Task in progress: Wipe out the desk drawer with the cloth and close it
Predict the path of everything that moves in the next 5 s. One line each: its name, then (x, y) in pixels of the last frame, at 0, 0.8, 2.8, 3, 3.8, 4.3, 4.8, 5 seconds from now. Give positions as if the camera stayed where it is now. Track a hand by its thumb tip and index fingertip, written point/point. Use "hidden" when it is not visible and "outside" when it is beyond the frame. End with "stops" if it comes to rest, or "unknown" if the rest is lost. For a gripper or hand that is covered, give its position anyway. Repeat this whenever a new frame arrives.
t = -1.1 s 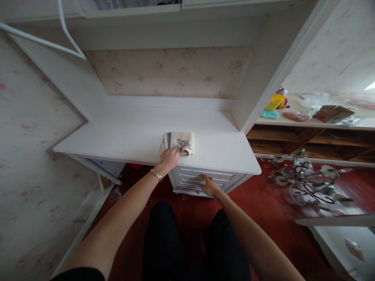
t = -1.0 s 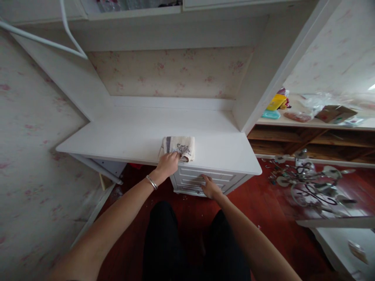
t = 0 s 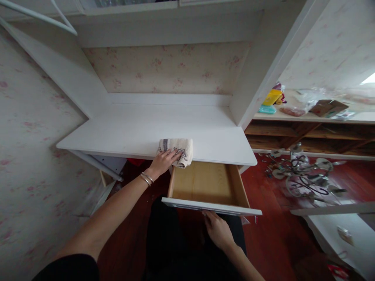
cream patterned cloth: (176, 151) (191, 171) hidden (208, 214) (192, 177) (219, 185) (220, 215) (201, 213)
wooden desk drawer with white front: (208, 189) (210, 203) (209, 210) (210, 210) (209, 209) (208, 207) (210, 208) (211, 209)
left hand: (171, 158)/(182, 153) (189, 178)/(195, 170) unknown
right hand: (208, 218)/(201, 213) (208, 251)/(202, 244) (206, 258)/(204, 255) (207, 260)/(203, 256) (207, 260)/(204, 261) (208, 260)/(204, 261) (207, 259)/(202, 252) (208, 261)/(203, 260)

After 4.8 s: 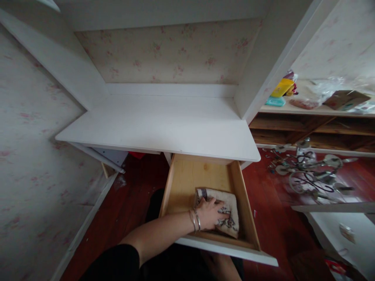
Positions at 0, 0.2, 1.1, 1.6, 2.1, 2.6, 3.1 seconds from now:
cream patterned cloth: (217, 211) (198, 208) (204, 174) (218, 192) (197, 206) (190, 173) (217, 179)
left hand: (218, 229)/(229, 218) (196, 220)/(207, 212) (211, 194)/(215, 175) (225, 211)/(231, 196) (198, 219)/(206, 212) (195, 183)/(201, 173) (226, 194)/(230, 183)
right hand: (202, 253)/(198, 245) (203, 256)/(199, 253) (204, 258)/(197, 250) (205, 257)/(198, 255) (206, 258)/(197, 252) (205, 260)/(197, 250) (205, 259)/(197, 248)

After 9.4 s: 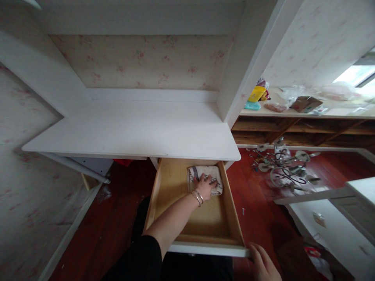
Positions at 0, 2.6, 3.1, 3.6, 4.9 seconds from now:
cream patterned cloth: (205, 180) (207, 181) (208, 212) (176, 206) hidden
left hand: (210, 196)/(217, 183) (213, 198)/(217, 183) (210, 230)/(218, 219) (173, 228)/(183, 210) unknown

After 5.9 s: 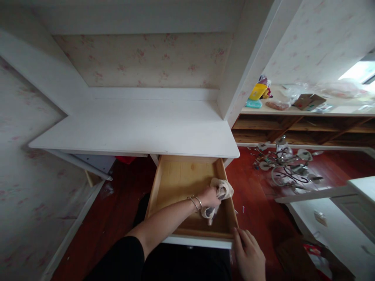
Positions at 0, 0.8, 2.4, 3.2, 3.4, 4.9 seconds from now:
cream patterned cloth: (218, 195) (157, 204) (180, 167) (209, 196) (219, 206) (178, 177)
left hand: (218, 205)/(220, 199) (157, 208)/(157, 211) (191, 167)/(191, 165) unknown

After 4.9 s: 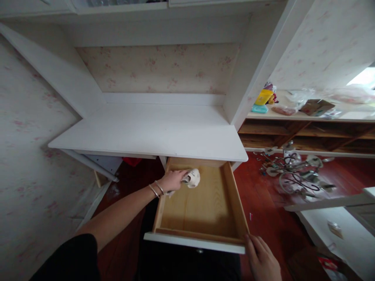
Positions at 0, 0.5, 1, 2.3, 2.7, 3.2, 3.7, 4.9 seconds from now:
cream patterned cloth: (187, 179) (201, 176) (213, 173) (171, 183) (174, 169) (167, 169) (161, 215) hidden
right hand: (246, 242)/(243, 237) (246, 242)/(242, 237) (246, 241)/(243, 236) (257, 236)/(252, 237) (253, 235)/(249, 237) (252, 236)/(249, 238) (253, 233)/(250, 235) (266, 246)/(259, 245)

